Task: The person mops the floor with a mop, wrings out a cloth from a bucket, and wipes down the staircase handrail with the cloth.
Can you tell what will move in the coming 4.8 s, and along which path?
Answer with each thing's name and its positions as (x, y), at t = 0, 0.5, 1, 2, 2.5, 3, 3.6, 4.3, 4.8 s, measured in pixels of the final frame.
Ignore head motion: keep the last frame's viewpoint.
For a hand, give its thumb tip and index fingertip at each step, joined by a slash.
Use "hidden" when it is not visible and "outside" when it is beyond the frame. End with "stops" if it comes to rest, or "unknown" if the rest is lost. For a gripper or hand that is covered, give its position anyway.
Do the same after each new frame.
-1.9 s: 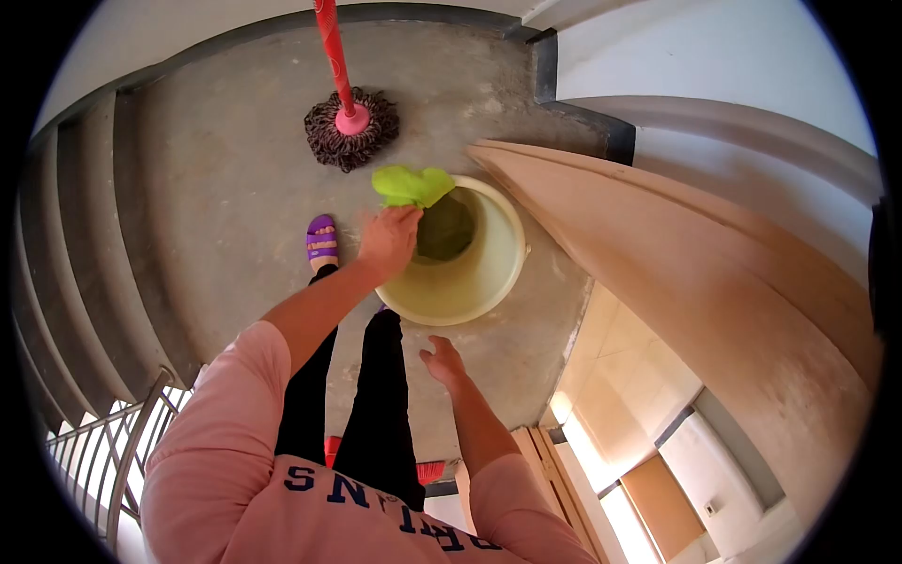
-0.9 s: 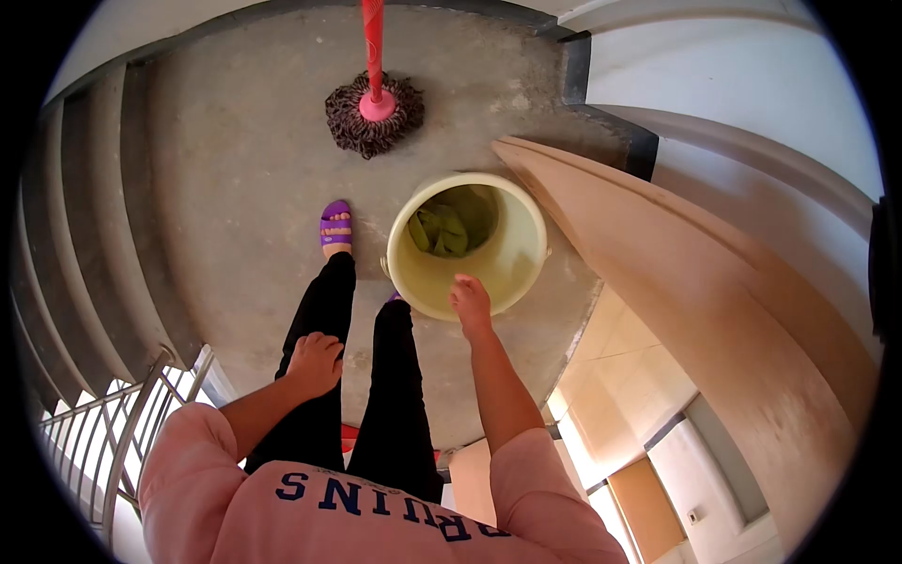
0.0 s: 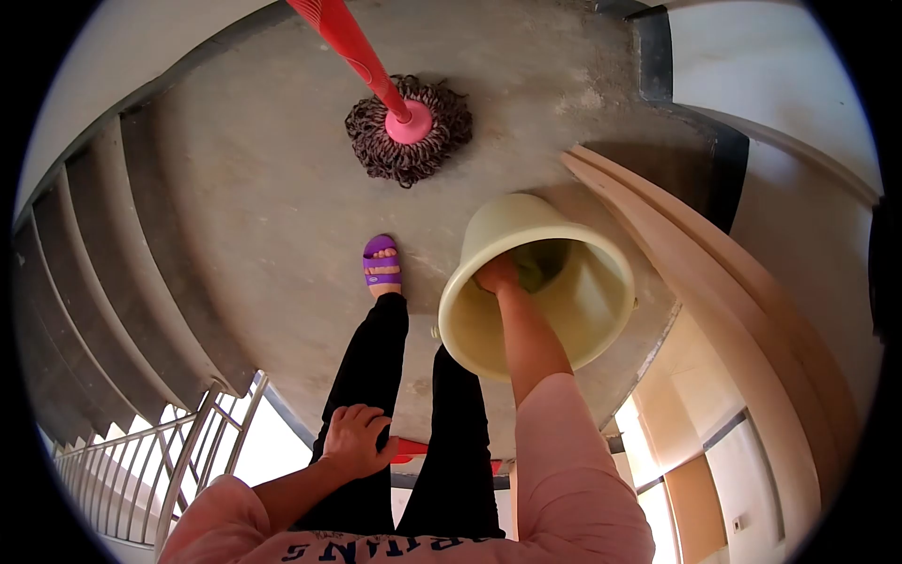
green cloth: (524, 268) (498, 291) (544, 444) outside outside outside outside outside hidden
left hand: (392, 441)/(387, 422) (402, 444)/(392, 429) (497, 405)/(495, 393) outside unknown
right hand: (474, 263)/(477, 241) (492, 337)/(502, 318) (523, 500)/(543, 470) outside outside outside outside outside unknown

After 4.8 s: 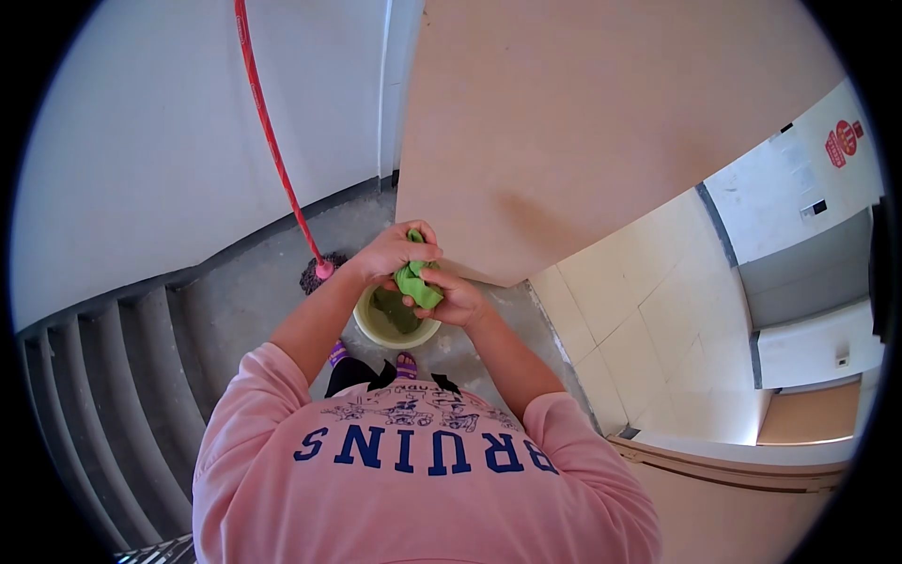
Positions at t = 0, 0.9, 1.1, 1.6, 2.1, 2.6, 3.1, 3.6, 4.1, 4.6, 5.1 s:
green cloth: (417, 278) (407, 270) (374, 284) (214, 410) (191, 548) outside hidden hidden hidden hidden hidden
left hand: (440, 252)/(431, 248) (410, 251)/(402, 248) (350, 259)/(357, 245) (195, 422)/(197, 407) (191, 551)/(192, 542) outside/(191, 552) unknown
right hand: (424, 269)/(403, 271) (390, 292)/(397, 266) (377, 274)/(375, 264) (188, 395)/(188, 392) (150, 535)/(160, 529) unknown

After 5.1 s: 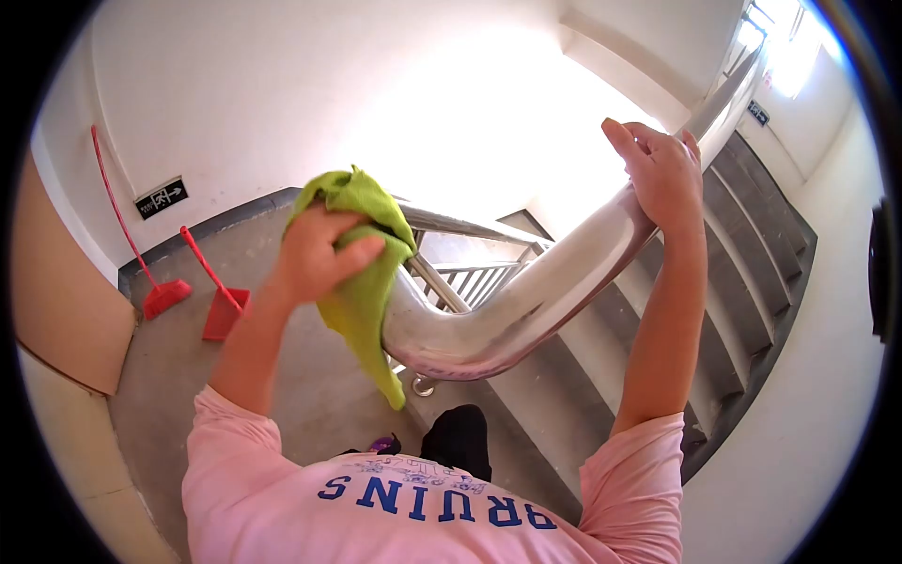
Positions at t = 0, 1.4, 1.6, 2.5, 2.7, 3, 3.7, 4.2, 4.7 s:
green cloth: (359, 261) (344, 214) (354, 239) (350, 267) (331, 237) (328, 238) (409, 257) (418, 232) (413, 201)
left hand: (380, 251)/(378, 219) (357, 169)/(365, 181) (340, 179)/(354, 182) (368, 289)/(368, 253) (321, 220)/(333, 199) (326, 178)/(355, 164) (417, 228)/(422, 213) (453, 265)/(443, 243) (433, 225)/(437, 205)

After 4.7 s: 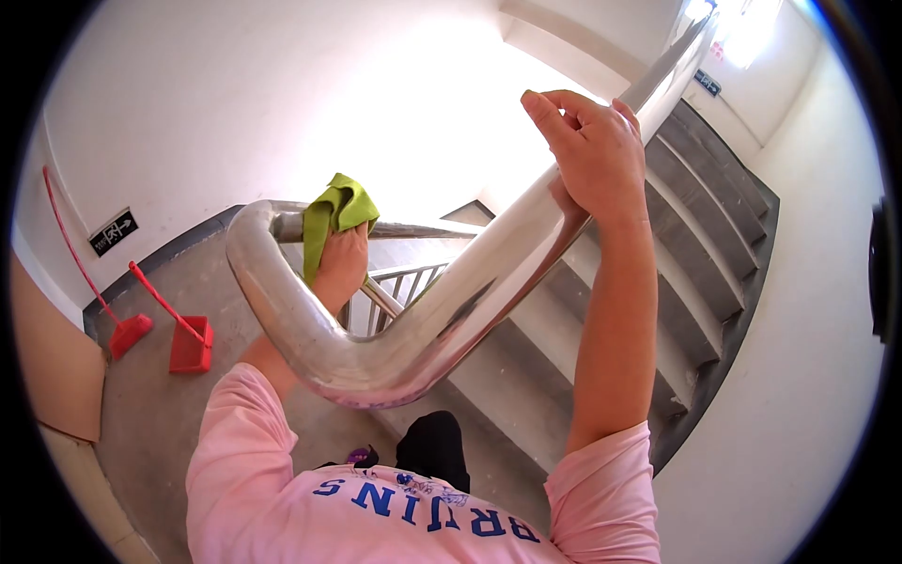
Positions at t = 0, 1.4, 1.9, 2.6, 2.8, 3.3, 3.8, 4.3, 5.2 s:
green cloth: (335, 214) (343, 351) (426, 316) (473, 312) (485, 301) (543, 247) (575, 232) (614, 200) (663, 107)
left hand: (358, 238)/(361, 215) (389, 416)/(367, 333) (446, 384)/(449, 283) (516, 290)/(520, 172) (531, 277)/(530, 159) (541, 262)/(568, 148) (567, 242)/(564, 140) (611, 193)/(604, 121) (587, 127)/(536, 150)
right hand: (534, 94)/(543, 112) (539, 94)/(537, 108) (529, 96)/(540, 104) (531, 95)/(534, 106) (532, 95)/(535, 110) (636, 151)/(643, 133) (709, 144)/(707, 132) (714, 162)/(710, 149) (652, 97)/(647, 85)

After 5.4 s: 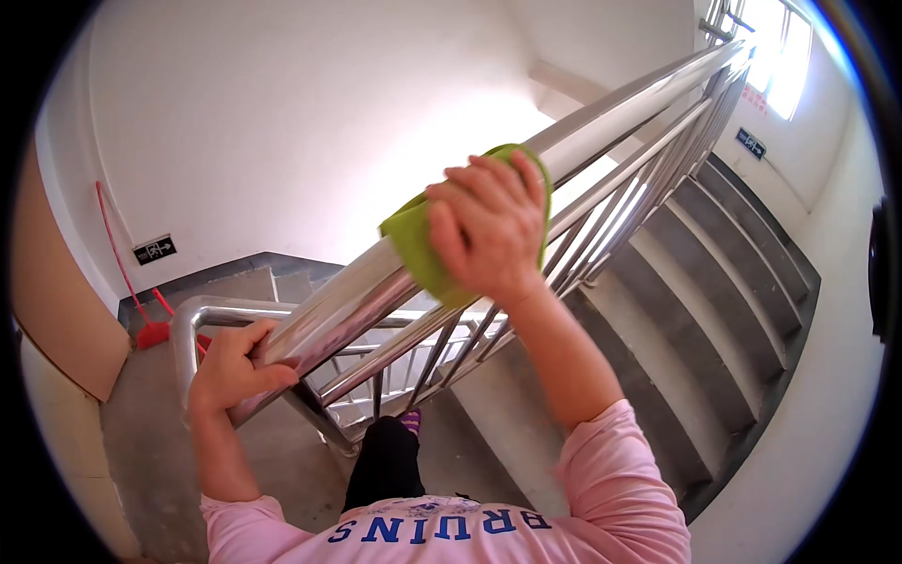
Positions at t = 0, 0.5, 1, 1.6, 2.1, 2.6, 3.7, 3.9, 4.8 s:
green cloth: (458, 226) (558, 169) (412, 274) (514, 188) (605, 146) (593, 141) (318, 396) (352, 376) (386, 365)
left hand: (295, 376)/(282, 338) (298, 383)/(285, 337) (301, 382)/(288, 338) (297, 383)/(282, 336) (300, 384)/(282, 335) (301, 382)/(287, 338) (267, 353)/(276, 342) (269, 354)/(274, 341) (284, 358)/(275, 338)
right hand: (437, 202)/(441, 195) (559, 119)/(553, 119) (357, 288)/(356, 261) (513, 172)/(513, 152) (614, 96)/(614, 83) (612, 119)/(630, 136) (303, 389)/(294, 376) (330, 401)/(326, 382) (363, 396)/(344, 372)

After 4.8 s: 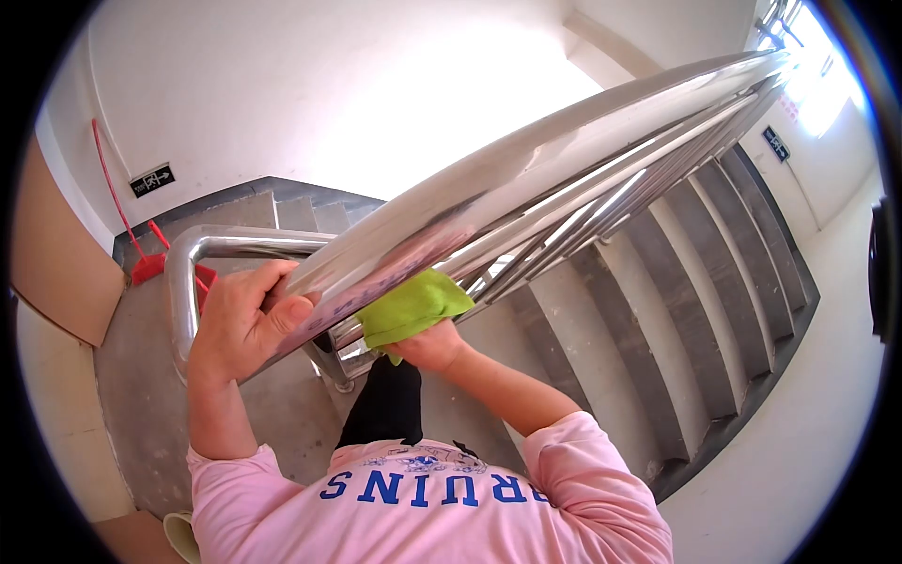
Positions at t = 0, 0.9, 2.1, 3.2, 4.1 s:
green cloth: (411, 306) (570, 221) (395, 318) (584, 227) (620, 176)
left hand: (315, 305)/(298, 276) (316, 306)/(302, 276) (305, 310)/(287, 286) (306, 298)/(293, 281) (473, 265)/(491, 143)
right hand: (383, 340)/(365, 312) (533, 241)/(540, 205) (372, 343)/(354, 316) (576, 215)/(585, 203) (635, 137)/(633, 143)

